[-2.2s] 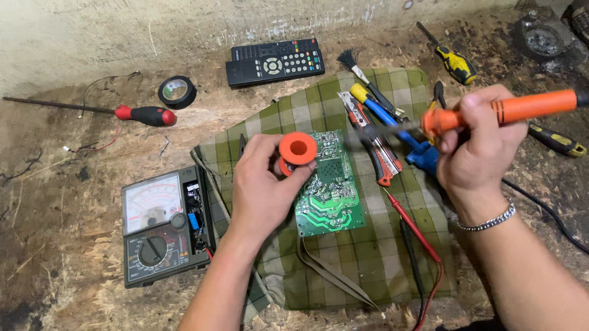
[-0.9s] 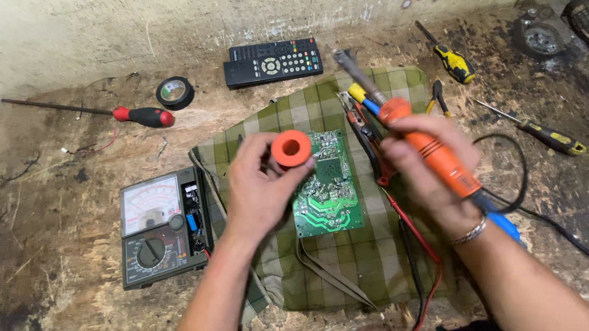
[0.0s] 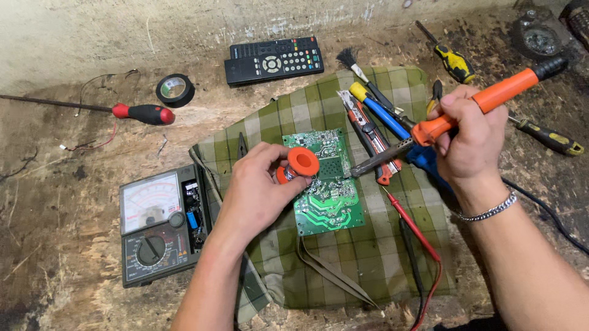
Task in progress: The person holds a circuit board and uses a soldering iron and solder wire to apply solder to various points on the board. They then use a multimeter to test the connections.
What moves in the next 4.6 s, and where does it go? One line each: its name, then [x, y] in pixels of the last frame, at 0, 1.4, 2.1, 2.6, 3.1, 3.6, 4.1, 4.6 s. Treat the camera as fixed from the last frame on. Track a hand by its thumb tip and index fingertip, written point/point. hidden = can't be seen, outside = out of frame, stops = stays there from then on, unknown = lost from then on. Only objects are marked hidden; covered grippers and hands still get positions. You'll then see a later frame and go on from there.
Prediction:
orange solder wire spool: [298, 165] [301, 168] [301, 165] [302, 169] [304, 171] [304, 167] [305, 166] [311, 172]
left hand: [306, 181]/[296, 159] [307, 183]/[299, 160] [307, 181]/[299, 163] [308, 184]/[300, 162] [311, 185]/[303, 161] [308, 181]/[302, 163] [308, 180]/[302, 163] [315, 184]/[307, 164]

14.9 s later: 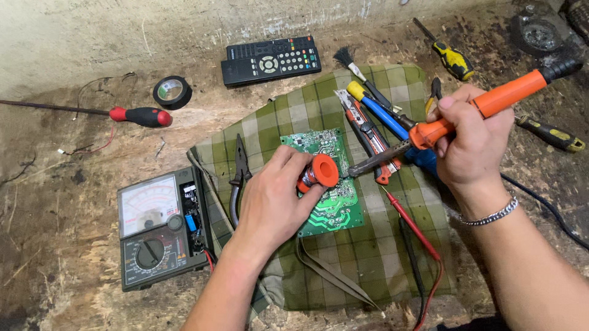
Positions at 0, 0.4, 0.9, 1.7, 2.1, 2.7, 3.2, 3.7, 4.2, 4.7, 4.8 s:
orange soldering iron: [456, 120] [456, 120] [467, 117] outside [493, 59] [512, 58] outside outside stops
orange solder wire spool: [319, 173] [314, 171] [277, 146] [246, 134] [257, 142] [254, 145] [248, 147] [265, 144] [251, 149] stops
red multimeter probe: [409, 222] [409, 222] [409, 222] [409, 222] [409, 222] [409, 222] [409, 222] [409, 222] [404, 207] [417, 190] [416, 205]
black multimeter probe: [410, 251] [410, 251] [410, 251] [410, 251] [410, 251] [410, 251] [410, 251] [410, 251] [411, 254] [232, 245] [209, 172]
left hand: [320, 185]/[310, 161] [316, 182]/[307, 160] [288, 152]/[271, 143] [255, 144]/[230, 121] [272, 152]/[244, 124] [268, 140]/[249, 118] [264, 137]/[239, 117] [266, 143]/[262, 125] [416, 307]/[425, 275] [242, 235]/[247, 236] [221, 195]/[203, 211]
right hand: [446, 101]/[444, 117] [444, 102]/[442, 118] [471, 93]/[466, 108] [573, 47]/[586, 33] [455, 82]/[472, 51] [481, 73]/[495, 49] outside [574, 48]/[561, 44] [403, 224]/[403, 201] [382, 195]/[404, 161] [376, 175]/[376, 188]

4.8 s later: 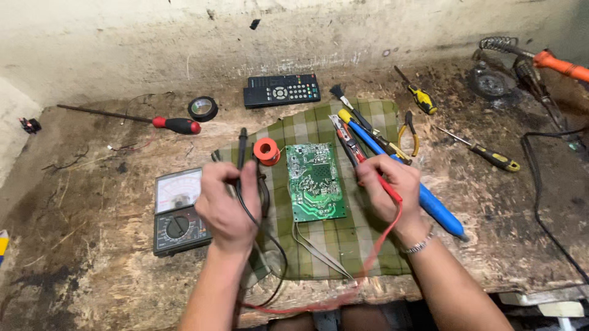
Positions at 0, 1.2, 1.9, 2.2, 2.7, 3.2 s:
red multimeter probe: [387, 188] [365, 181] [366, 182] [365, 183] [365, 182] [362, 186]
black multimeter probe: [241, 154] [304, 179] [304, 182] [304, 181] [303, 181] [299, 179]
left hand: [251, 166]/[238, 177] [318, 177]/[311, 175] [320, 181]/[313, 179] [320, 180]/[313, 177] [319, 179]/[312, 178] [317, 176]/[310, 176]
right hand: [358, 164]/[358, 175] [341, 174]/[341, 177] [343, 175]/[339, 177] [342, 177]/[340, 180] [341, 176]/[339, 177] [337, 181]/[336, 182]

